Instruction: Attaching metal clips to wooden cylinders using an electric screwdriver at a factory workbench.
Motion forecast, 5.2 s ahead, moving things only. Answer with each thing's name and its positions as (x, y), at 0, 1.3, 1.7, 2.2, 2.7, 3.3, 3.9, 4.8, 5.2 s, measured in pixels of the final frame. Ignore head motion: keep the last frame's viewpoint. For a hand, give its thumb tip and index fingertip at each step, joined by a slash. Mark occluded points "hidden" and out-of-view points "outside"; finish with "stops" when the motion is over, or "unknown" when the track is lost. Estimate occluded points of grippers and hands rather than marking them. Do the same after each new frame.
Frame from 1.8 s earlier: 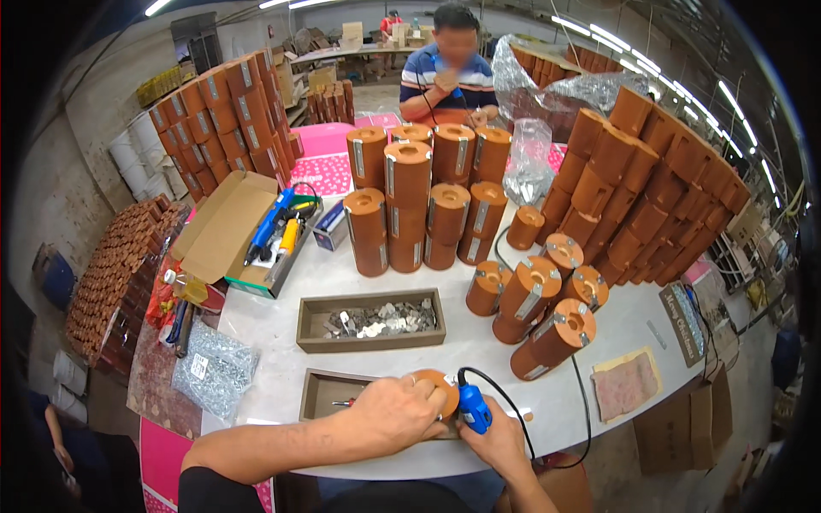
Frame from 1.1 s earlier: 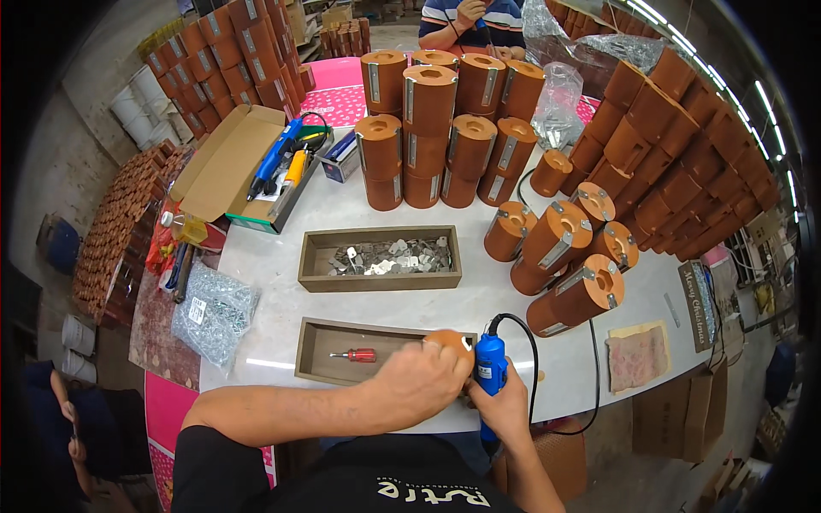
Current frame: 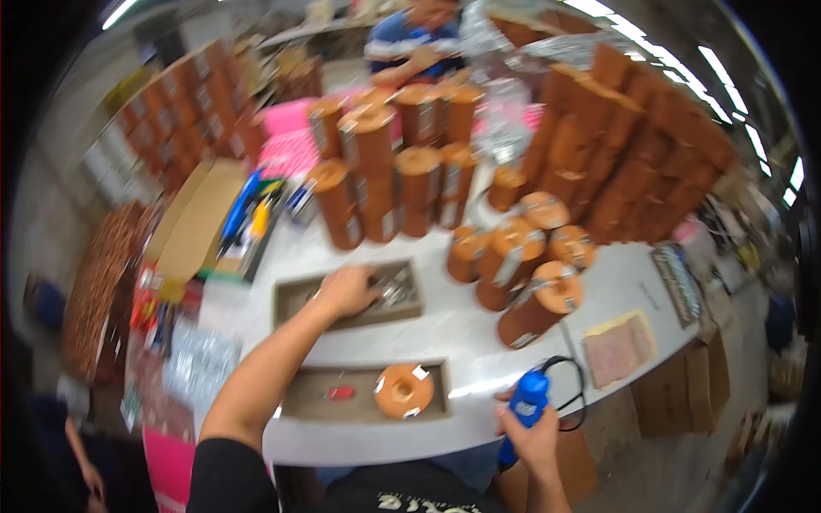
blue electric screwdriver: (526, 408) (476, 427) (475, 422) (468, 424) (471, 422) (471, 419) (527, 406) (564, 396) (556, 395)
small metal clip: hidden (388, 407) (400, 410) stops
left hand: (382, 295)/(375, 278) (386, 406)/(379, 410) (394, 410)/(391, 422) (401, 408)/(392, 400) (404, 421)/(407, 404) (409, 418)/(405, 405) (381, 443)/(388, 422) (397, 442)/(402, 438) (392, 436)/(400, 430)
right hand: (499, 409)/(507, 395) (447, 439)/(455, 409) (444, 437)/(451, 405) (437, 441)/(440, 407) (439, 438)/(444, 404) (442, 435)/(445, 406) (500, 415)/(505, 379) (566, 390)/(566, 358) (560, 387)/(561, 355)

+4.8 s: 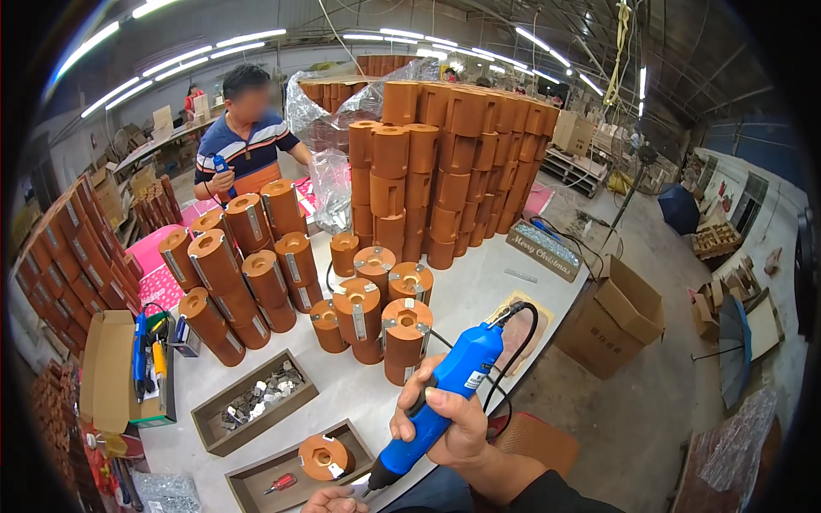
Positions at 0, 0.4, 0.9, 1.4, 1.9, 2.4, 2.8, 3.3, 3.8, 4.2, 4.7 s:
blue electric screwdriver: (439, 401) (432, 404) (426, 410) (414, 434) (409, 423) (367, 429) (358, 430) (353, 428) (345, 426) (309, 441) (291, 451)
left hand: (349, 499)/(352, 495) (344, 497)/(348, 489) (346, 494)/(346, 495) (337, 487)/(350, 496) (337, 493)/(324, 475) (346, 483)/(342, 465) (351, 478)/(330, 464) stops
right hand: (435, 396)/(425, 372) (430, 396)/(420, 372) (440, 394)/(425, 368) (456, 392)/(426, 370) (449, 387)/(418, 354) (388, 412)/(362, 371) (373, 412)/(348, 370) (365, 410)/(339, 371) (350, 406)/(324, 365) (305, 432)/(284, 389) (290, 453)/(273, 410)

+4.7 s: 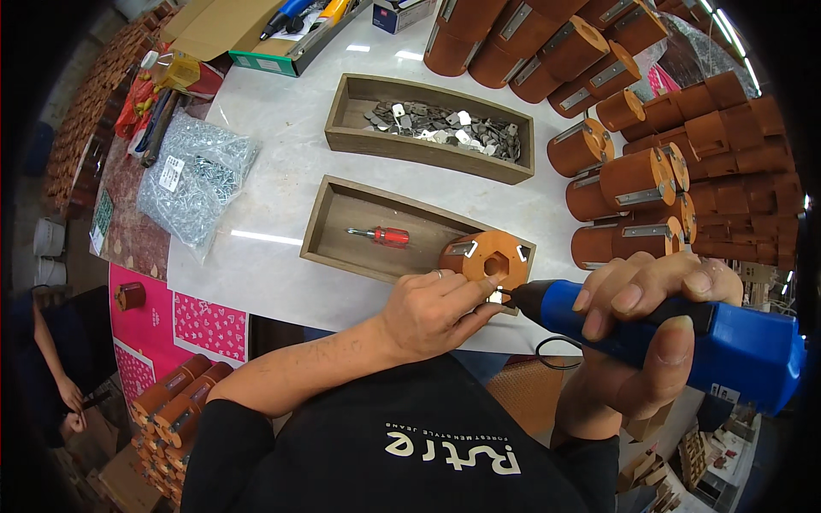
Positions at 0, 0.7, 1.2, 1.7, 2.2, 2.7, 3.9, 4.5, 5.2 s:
blue electric screwdriver: (665, 331) (666, 341) (677, 354) (682, 330) (672, 360) (640, 354) (618, 348) (609, 342) (610, 343)
left hand: (489, 308)/(492, 281) (489, 307)/(494, 280) (491, 310)/(495, 282) (493, 308)/(494, 283) (458, 133)/(452, 121) (453, 143)/(441, 129) (479, 239)/(460, 229) (480, 247)/(479, 235) (476, 247)/(475, 226)
right hand: (679, 344)/(698, 258) (639, 346)/(675, 272) (608, 361)/(649, 264) (626, 332)/(664, 238) (693, 360)/(704, 326) (643, 342)/(656, 321) (596, 340)/(613, 314) (580, 336)/(599, 310) (574, 340)/(597, 310)

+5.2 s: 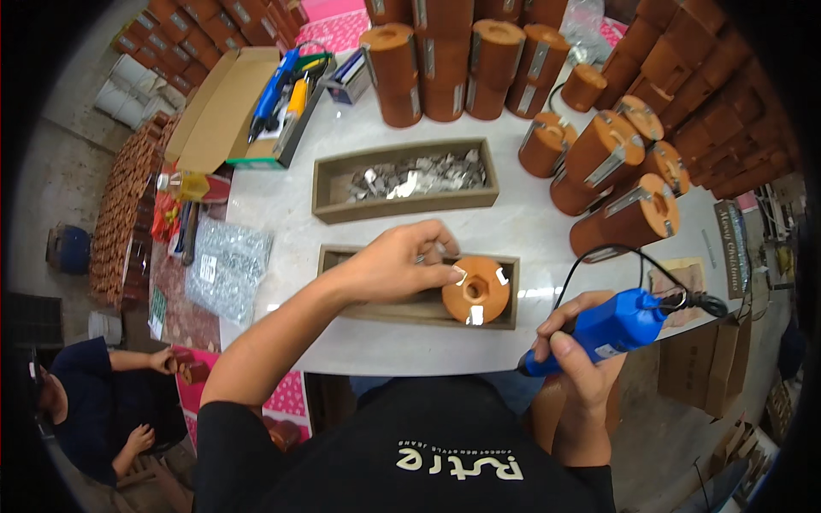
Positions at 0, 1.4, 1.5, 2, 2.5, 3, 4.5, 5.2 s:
blue electric screwdriver: (597, 333) (676, 333) (670, 331) (666, 323) (658, 309) (688, 288) (580, 255) (561, 261)
left hand: (454, 276)/(452, 257) (431, 326)/(422, 339) (433, 327)/(427, 338) (435, 326)/(436, 331) (430, 307)/(429, 325) (419, 296)/(425, 318) (465, 269)/(451, 278) (464, 270)/(450, 279)
right hand: (553, 340)/(575, 304) (658, 336)/(662, 284) (652, 330)/(664, 279) (657, 308)/(665, 264) (649, 296)/(649, 255) (667, 279)/(662, 217) (606, 239)/(618, 156) (545, 247)/(580, 165)

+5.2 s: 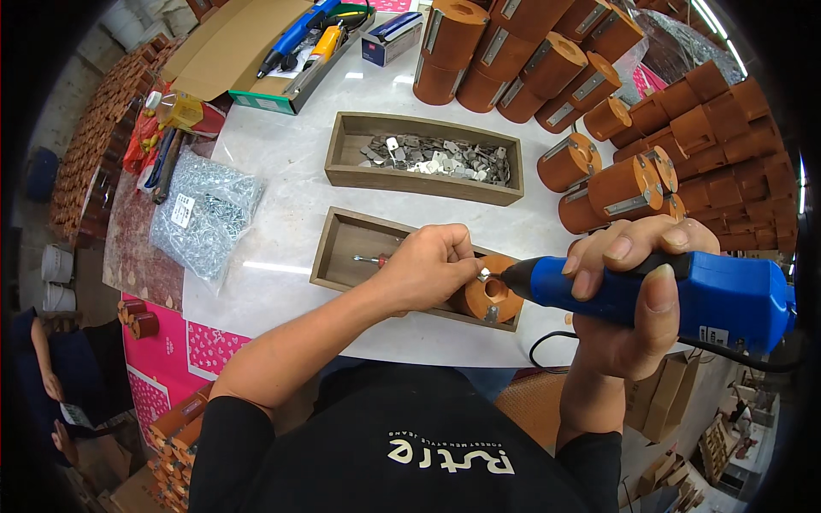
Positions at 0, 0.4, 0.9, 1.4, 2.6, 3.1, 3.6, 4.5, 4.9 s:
blue electric screwdriver: (657, 295) (646, 295) (611, 258) (615, 260) hidden hidden hidden (653, 370) (612, 300)
left hand: (480, 265)/(463, 272) (480, 264)/(473, 264) (488, 256)/(473, 256) (493, 252)/(471, 254) (254, 218)/(265, 202) (289, 226)/(312, 230) (53, 222)/(57, 223) (427, 162)/(418, 147) (445, 159)/(440, 157)
right hand: (660, 283)/(679, 223) (623, 270)/(622, 239) (572, 231)/(595, 201) (581, 229)/(597, 198) (674, 256)/(670, 197) unknown

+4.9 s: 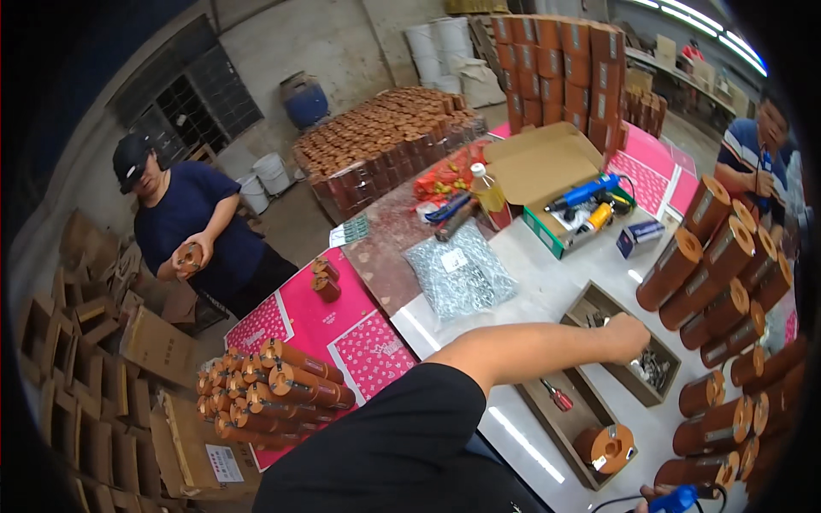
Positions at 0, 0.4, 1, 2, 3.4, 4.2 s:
blue electric screwdriver: (672, 500) (650, 452) (651, 434) (619, 489) (629, 489) (609, 487)
small metal clip: (599, 462) (599, 462) (599, 462) (599, 462) hidden (591, 445)
small metal clip: hidden hidden hidden hidden (622, 450) (615, 415)
left hand: (632, 351)/(629, 348) (609, 312)/(606, 309) (609, 318)/(604, 314) (615, 414)/(610, 423) (628, 439)/(622, 440) (620, 408)/(617, 407)
right hand: (644, 502)/(659, 488) (619, 466)/(638, 454) (616, 460)/(642, 445) (596, 484)/(617, 468) (605, 479)/(635, 453) (590, 484)/(627, 458)

